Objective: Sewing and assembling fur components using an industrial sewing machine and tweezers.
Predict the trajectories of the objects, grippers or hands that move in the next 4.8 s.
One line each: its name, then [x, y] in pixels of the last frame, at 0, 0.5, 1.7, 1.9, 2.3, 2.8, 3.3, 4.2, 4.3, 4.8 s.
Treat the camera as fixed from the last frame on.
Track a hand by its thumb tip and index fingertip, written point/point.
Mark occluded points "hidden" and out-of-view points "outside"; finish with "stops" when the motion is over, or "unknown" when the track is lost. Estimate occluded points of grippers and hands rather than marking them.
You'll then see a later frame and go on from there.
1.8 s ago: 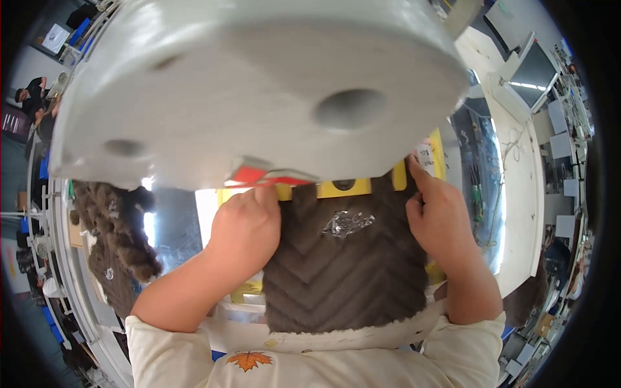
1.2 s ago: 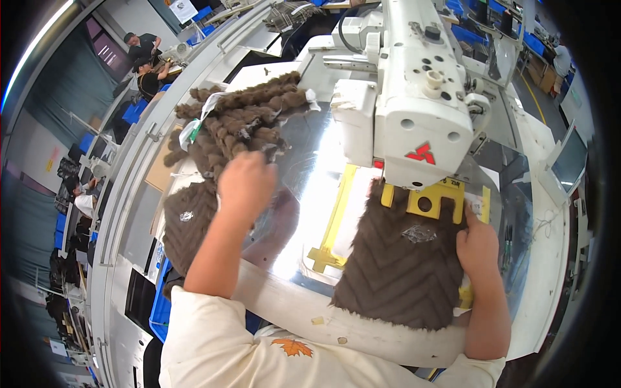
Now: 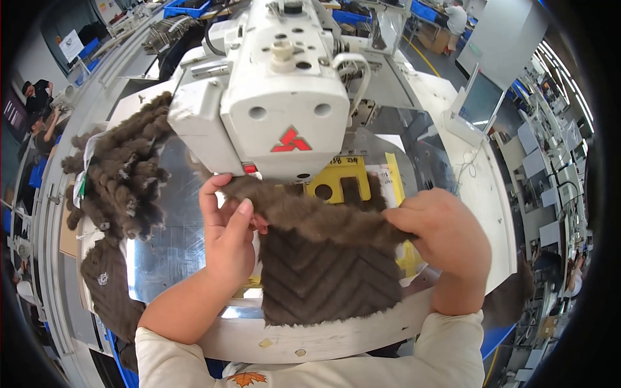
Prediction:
long brown fur strip: [315, 217] [317, 249] [342, 216] [353, 218] [360, 212] [359, 208] [360, 208] [352, 218] [350, 218] [364, 228]
left hand: [247, 205]/[227, 175] [298, 277]/[300, 264] [288, 268]/[296, 231] [285, 272]/[297, 235] [289, 270]/[294, 240] [288, 269]/[297, 245] [287, 273]/[298, 243] [290, 256]/[265, 221] [288, 253]/[267, 222] [296, 251]/[288, 231]
right hand: [411, 230]/[397, 220] [335, 266]/[320, 228] [322, 272]/[310, 247] [308, 293]/[301, 267] [310, 282]/[309, 260] [316, 279]/[308, 246] [322, 279]/[314, 252] [330, 242]/[321, 212] [334, 235]/[324, 205] [317, 254]/[312, 226]

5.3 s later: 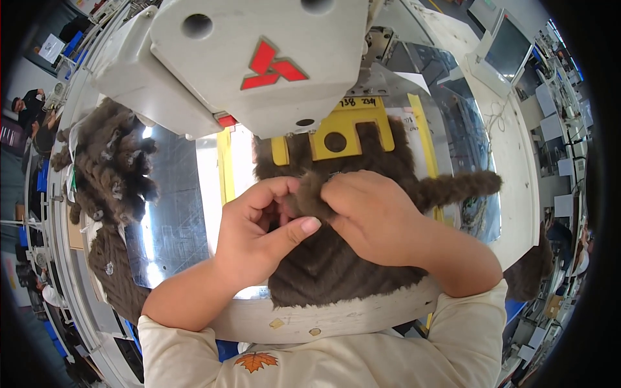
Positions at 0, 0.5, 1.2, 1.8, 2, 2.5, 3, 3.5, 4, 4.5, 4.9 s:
long brown fur strip: [393, 194] [389, 196] [392, 190] [394, 195] [398, 195] [396, 191] [396, 195] [390, 194] [382, 209] [327, 201] [289, 194]
left hand: [313, 224]/[300, 188] [319, 228]/[295, 220] [310, 221]/[280, 218] [316, 230]/[299, 204] [319, 224]/[296, 210] [306, 208]/[273, 209] [308, 213]/[285, 207] [301, 204]/[273, 199] [310, 251]/[306, 219] [262, 237]/[226, 183] [140, 190]/[162, 150]
right hand: [329, 220]/[333, 208] [327, 223]/[313, 200] [343, 198]/[334, 176] [334, 216]/[319, 189] [336, 215]/[323, 190] [340, 199]/[332, 178] [337, 210]/[323, 187] [329, 207]/[322, 181] [329, 231]/[315, 209] [349, 208]/[340, 188] [361, 215]/[368, 194]

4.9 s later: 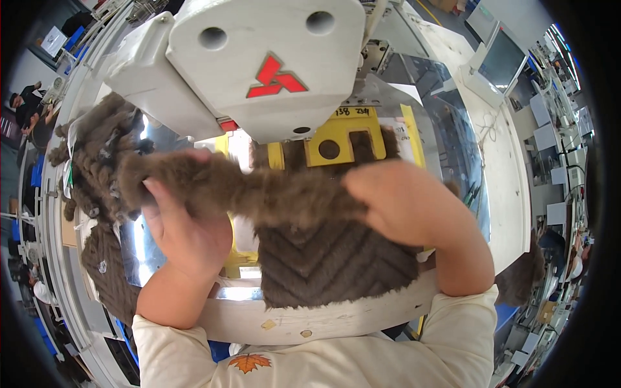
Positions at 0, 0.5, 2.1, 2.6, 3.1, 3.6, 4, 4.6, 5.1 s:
long brown fur strip: [286, 197] [349, 246] [323, 245] [329, 247] [332, 248] [339, 234] [341, 234] [342, 233] [351, 236]
left hand: [143, 187]/[165, 150] [294, 256]/[307, 237] [279, 187]/[291, 168] [277, 184]/[290, 161] [278, 183]/[291, 165] [287, 187]/[295, 170] [286, 184]/[294, 166] [284, 187]/[293, 168] [287, 222]/[311, 174]
right hand: [354, 220]/[362, 200] [315, 275]/[310, 232] [308, 142]/[321, 138] [311, 137]/[315, 130] [316, 140]/[319, 131] [333, 172]/[312, 161] [333, 169]/[320, 163] [328, 170]/[324, 166] [336, 168]/[329, 161]

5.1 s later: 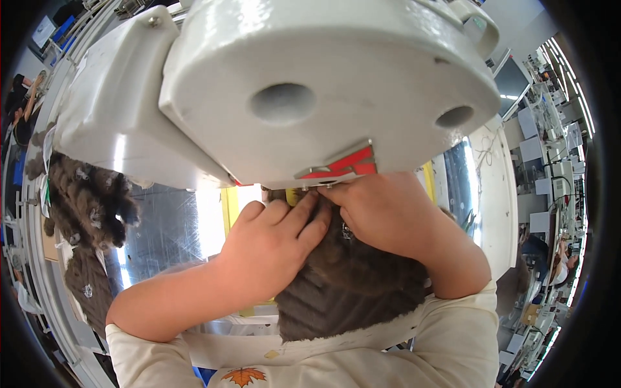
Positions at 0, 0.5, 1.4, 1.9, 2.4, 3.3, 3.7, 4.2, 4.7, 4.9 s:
long brown fur strip: [361, 272] [359, 274] [362, 268] [357, 252] [344, 244] [328, 241] [327, 247] [329, 260] [321, 235] [319, 230]
brown chevron fur panel with metal emblem: [349, 267] [349, 267] [352, 263] [350, 252] [343, 255] [340, 258] [340, 260] [345, 271] [332, 275] [333, 272]
left hand: [291, 254]/[320, 207] [288, 256]/[322, 203] [296, 263]/[322, 197] [315, 257]/[309, 193] [292, 254]/[282, 185] [280, 245]/[283, 173] [284, 255]/[283, 182] [295, 263]/[294, 194] [298, 254]/[299, 194] [300, 250]/[300, 193]
right hand: [347, 202]/[338, 193] [347, 192]/[344, 192] [351, 183]/[341, 179] [344, 156]/[340, 153] [352, 201]/[327, 188] [336, 212]/[315, 198] [338, 219]/[320, 205] [345, 238]/[340, 234] [327, 252]/[331, 224] [327, 254]/[331, 220]

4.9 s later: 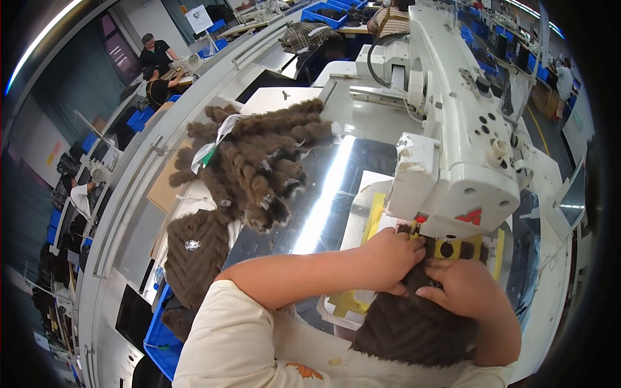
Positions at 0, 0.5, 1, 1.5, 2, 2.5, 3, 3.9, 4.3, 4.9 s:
long brown fur strip: [419, 279] [423, 285] [412, 299] [377, 317] [367, 264] [377, 268] [377, 277] [395, 274] [389, 272] [396, 276]
brown chevron fur panel with metal emblem: [415, 312] [419, 308] [390, 292] [385, 297] stops
left hand: [398, 292]/[415, 251] [401, 301]/[430, 244] [368, 298]/[383, 229] [428, 352]/[422, 334] [427, 308]/[421, 282] [406, 296]/[415, 284] [409, 315]/[419, 305] [411, 310]/[412, 301] [410, 306]/[409, 301] [407, 304]/[423, 299]
right hand: [421, 293]/[430, 275] [422, 315]/[435, 275] [450, 342]/[459, 324] [451, 327]/[460, 319] [448, 304]/[460, 286] [436, 316]/[452, 284] [427, 328]/[437, 309] [436, 317]/[449, 303] [430, 324]/[433, 316] [429, 354]/[443, 356]

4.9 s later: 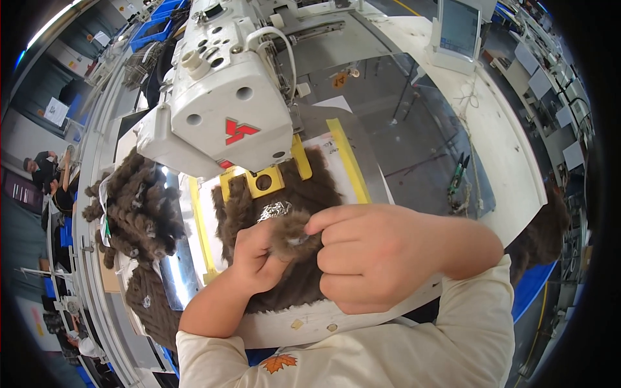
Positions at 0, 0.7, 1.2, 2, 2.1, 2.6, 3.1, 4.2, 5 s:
long brown fur strip: [237, 228] [229, 237] [234, 250] [236, 251] [236, 251] [236, 251] [237, 251] [240, 249] [260, 247]
left hand: [292, 241]/[301, 229] [300, 240]/[303, 225] [320, 241]/[310, 232] [327, 244]/[316, 233] [328, 246]/[318, 234] [325, 240]/[314, 229] [328, 247]/[321, 231] [335, 239]/[318, 232] [310, 222]/[304, 194]
right hand: [333, 284]/[354, 279] [335, 302]/[357, 287] [347, 294]/[368, 281] [352, 300]/[374, 283] [354, 301]/[374, 283] [360, 306]/[387, 281] [360, 309]/[382, 284] [333, 231]/[335, 213] [324, 178]/[328, 176]

